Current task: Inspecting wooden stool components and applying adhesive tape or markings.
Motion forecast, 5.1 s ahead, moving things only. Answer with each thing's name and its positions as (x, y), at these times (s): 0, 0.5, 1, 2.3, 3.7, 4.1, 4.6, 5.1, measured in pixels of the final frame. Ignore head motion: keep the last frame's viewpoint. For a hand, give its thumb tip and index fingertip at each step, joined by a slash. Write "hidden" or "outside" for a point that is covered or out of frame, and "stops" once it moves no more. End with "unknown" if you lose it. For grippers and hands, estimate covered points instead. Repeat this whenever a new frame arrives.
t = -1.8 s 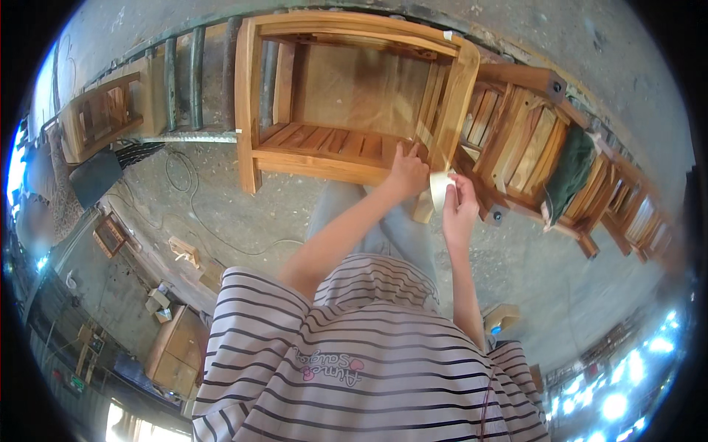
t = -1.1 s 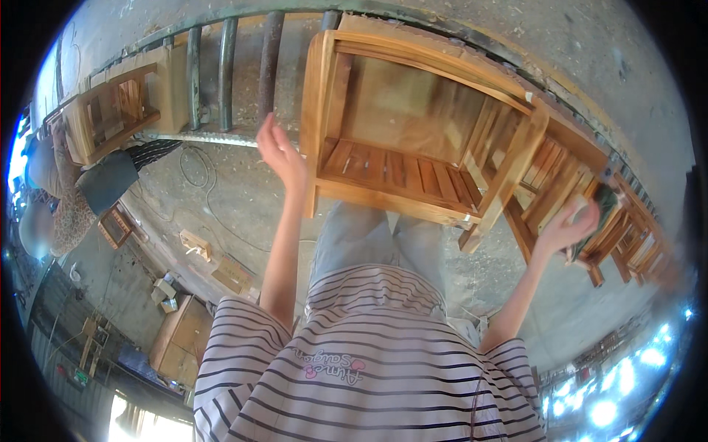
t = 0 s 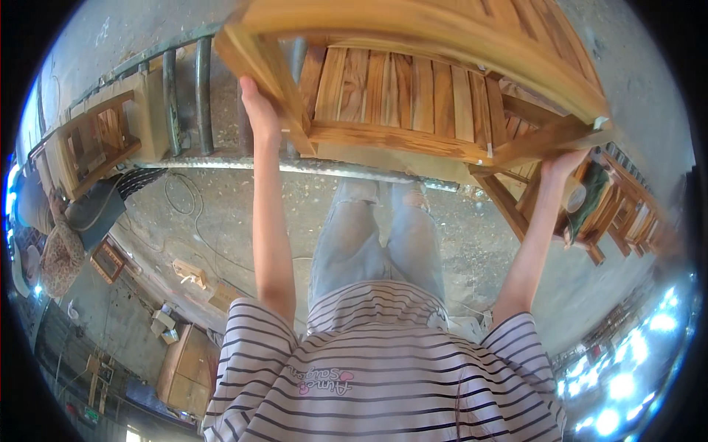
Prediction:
slatted wooden stool with shelf: (415, 72) (428, 144) (418, 170) stops
roll of masking tape: (574, 197) (574, 197) (568, 190) (502, 275) (498, 288) (501, 289) (489, 272) (487, 267)
left hand: (239, 77)/(257, 65) (324, 216)/(274, 164) (374, 175)/(359, 145) (500, 305)/(506, 299) (494, 307)/(499, 302) (491, 311)/(495, 306) (483, 299)/(481, 294) (477, 279)/(474, 270)
right hand: (592, 140)/(582, 120) (559, 219)/(553, 203) (560, 185)/(577, 177) (506, 294)/(509, 286) (501, 304)/(507, 291) (500, 307)/(504, 297) (488, 286)/(491, 282) (479, 277)/(486, 273)

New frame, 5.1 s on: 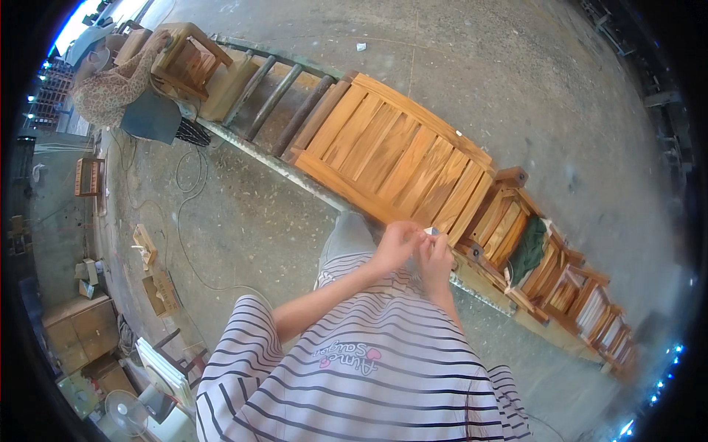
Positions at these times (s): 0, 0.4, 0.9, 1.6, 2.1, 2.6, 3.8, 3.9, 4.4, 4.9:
roll of masking tape: (431, 234) (416, 242) (443, 229) (448, 213) (454, 186) (459, 195) (418, 238) (419, 241) (430, 239) (434, 236)
small piece of masking tape: hidden (404, 210) (350, 110) (349, 109) stops
left hand: (422, 233)/(421, 234) (403, 209)/(403, 211) (347, 109)/(341, 106) (347, 107)/(328, 91) (417, 148)/(425, 129) (450, 203)/(458, 196) (410, 251)/(411, 245) (409, 247)/(409, 242) (415, 240)/(412, 238) (418, 237)/(416, 235)
right hand: (424, 240)/(430, 239) (419, 237)/(422, 234) (449, 226)/(451, 224) (453, 220)/(467, 204) (457, 214)/(473, 188) (454, 221)/(475, 193) (417, 251)/(418, 246) (415, 252)/(418, 250) (421, 246)/(422, 247) (423, 243)/(423, 246)

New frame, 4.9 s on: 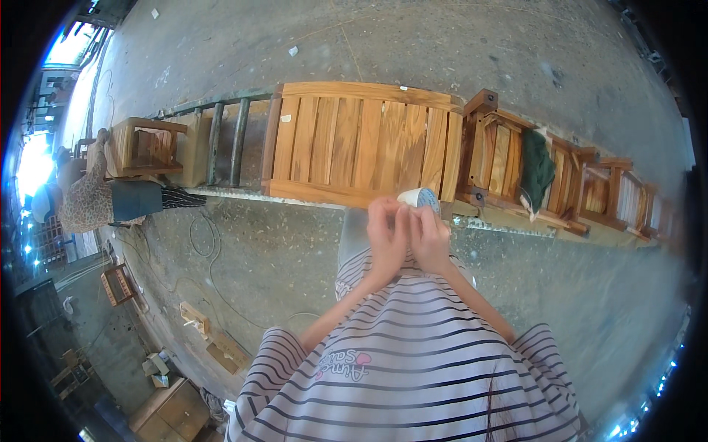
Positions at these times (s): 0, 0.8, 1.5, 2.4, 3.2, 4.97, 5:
roll of masking tape: (419, 202) (424, 206) (436, 215) (423, 209) (454, 230) (359, 296) (360, 295)
left hand: (403, 211)/(401, 210) (368, 157)/(352, 132) (411, 157)/(410, 136) (418, 220)/(416, 217) (452, 118)/(449, 113) (357, 287)/(356, 283) (357, 286)/(357, 282)
right hand: (411, 214)/(413, 217) (429, 212)/(431, 208) (440, 224)/(448, 198) (425, 222)/(424, 216) (459, 231)/(458, 230) (362, 286)/(361, 284) (362, 285)/(362, 284)

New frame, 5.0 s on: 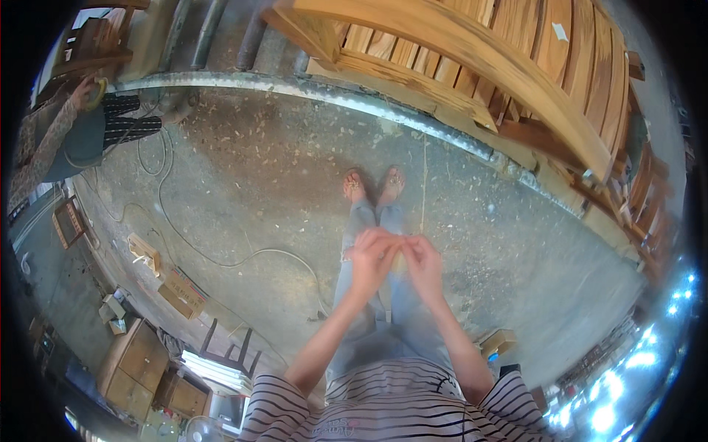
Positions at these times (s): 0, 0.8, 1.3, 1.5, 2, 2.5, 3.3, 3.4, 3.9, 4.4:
roll of masking tape: (398, 260) (427, 237) (423, 251) (419, 250) (421, 249) (431, 238) (644, 116) (621, 54) outside hidden
left hand: (399, 245)/(400, 239) (437, 215)/(439, 210) (353, 91)/(350, 85) (345, 81)/(324, 71) (331, 63)/(307, 68) (333, 65)/(325, 69) (649, 155)/(661, 146) (646, 100)/(654, 87) unknown
right hand: (404, 243)/(403, 241) (435, 222)/(434, 222) (431, 247)/(430, 247) (426, 247)/(425, 247) (429, 245)/(428, 246) (437, 241)/(438, 232) (641, 172)/(652, 123) (633, 113)/(634, 75) outside unknown

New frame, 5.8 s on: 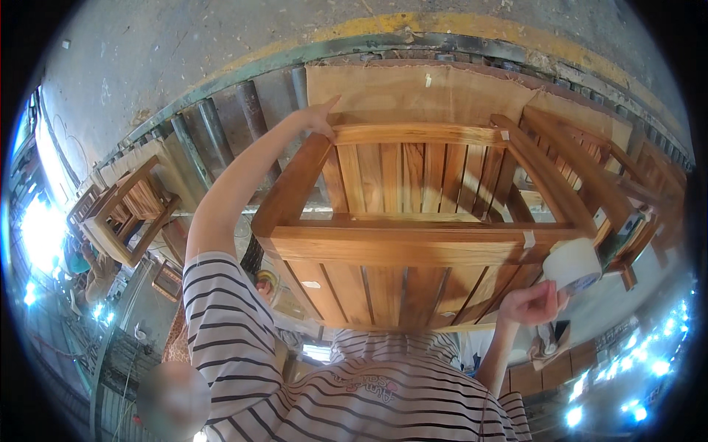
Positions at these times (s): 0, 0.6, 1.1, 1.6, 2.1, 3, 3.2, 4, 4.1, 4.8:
slatted wooden stool with shelf: (409, 232) (409, 232) (409, 232) (409, 232) (412, 263) (441, 372) (441, 372) (474, 350) (485, 365) (533, 396)
roll of masking tape: (572, 266) (568, 252) (590, 269) (563, 247) (559, 258) (554, 300) (556, 309) (602, 238) (603, 242) (616, 249)
left hand: (336, 136)/(337, 91) (309, 240)/(282, 211) (463, 298)/(472, 288) (426, 304)/(407, 299) (409, 276)/(391, 266) (502, 337)/(494, 332) (518, 324)/(512, 317) (431, 317)/(399, 353) (449, 323)/(417, 361) (531, 320)/(531, 318)
right hand: (546, 282)/(552, 285) (543, 264)/(550, 264) (585, 272)/(590, 267) (565, 249)/(566, 241) (555, 262)/(557, 254) (558, 298)/(556, 294) (561, 308)/(560, 303) (598, 244)/(601, 239) (600, 247)/(603, 242) (611, 257)/(615, 255)

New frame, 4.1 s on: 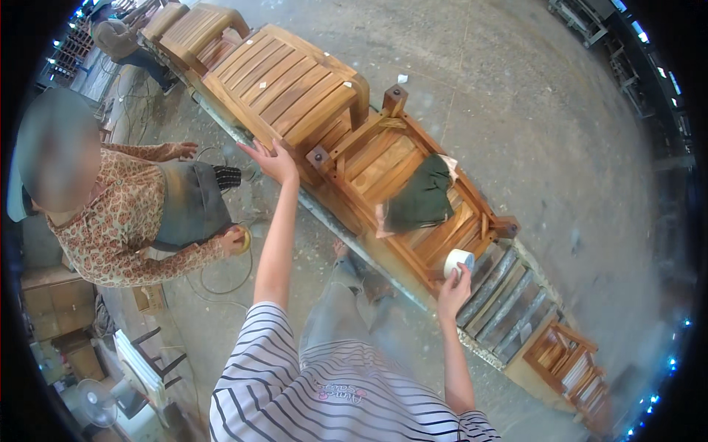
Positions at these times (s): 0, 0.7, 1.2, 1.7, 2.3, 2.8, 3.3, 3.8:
slatted wooden stool with shelf: (285, 94) (291, 90) (294, 85) (319, 109) stops
roll of masking tape: (459, 264) (480, 287) (485, 282) (504, 294) hidden hidden (514, 303) (523, 326)
dark green cloth: (419, 198) (419, 198) (419, 198) (419, 198) (449, 306) (440, 204) (435, 147) (526, 259)
wooden stool with dark foot pads: (407, 193) (407, 193) (435, 203) (443, 221) (456, 225) (499, 258) (519, 259) (519, 259)
left hand: (277, 141)/(238, 146) (324, 144)/(325, 137) (322, 136)/(324, 95) (429, 187)/(429, 145) (456, 326)/(453, 291) (441, 234)/(444, 201) (458, 146)/(444, 121) (509, 276)/(525, 263)
right hand: (454, 271)/(459, 263) (473, 300)/(478, 294) (477, 293)/(481, 288) (500, 301)/(504, 295) (471, 265)/(474, 258) (510, 294)/(508, 290) (521, 303)/(519, 303) (522, 330)/(528, 329)

